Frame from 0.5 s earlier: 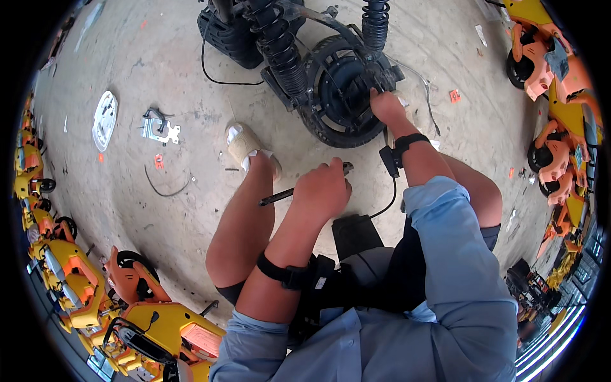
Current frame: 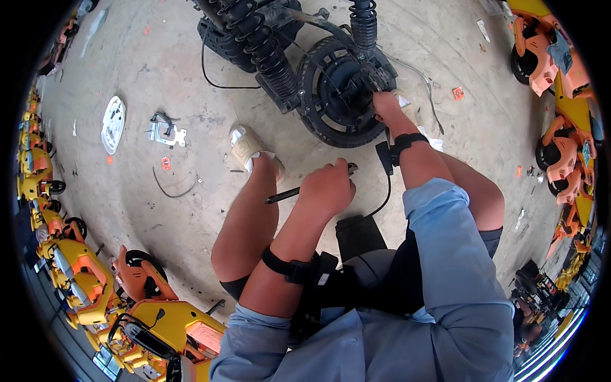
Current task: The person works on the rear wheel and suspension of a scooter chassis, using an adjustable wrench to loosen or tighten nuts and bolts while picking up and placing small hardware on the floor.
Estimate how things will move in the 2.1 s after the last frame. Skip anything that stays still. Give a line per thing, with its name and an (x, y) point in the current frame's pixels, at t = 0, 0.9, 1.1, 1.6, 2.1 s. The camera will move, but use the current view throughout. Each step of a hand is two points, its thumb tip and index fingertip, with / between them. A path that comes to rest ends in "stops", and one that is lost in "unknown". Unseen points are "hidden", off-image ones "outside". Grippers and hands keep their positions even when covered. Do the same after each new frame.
black-handled adjustable wrench: (308, 186) (316, 185) (324, 181) (325, 185) (319, 186)
left hand: (344, 184)/(334, 174) (354, 183)/(346, 171) (359, 184)/(352, 170) (358, 186)/(353, 174) (355, 186)/(348, 174)
right hand: (369, 88)/(370, 107) (361, 98)/(371, 98) (355, 109)/(365, 107) (362, 98)/(370, 99) (366, 99)/(371, 101)

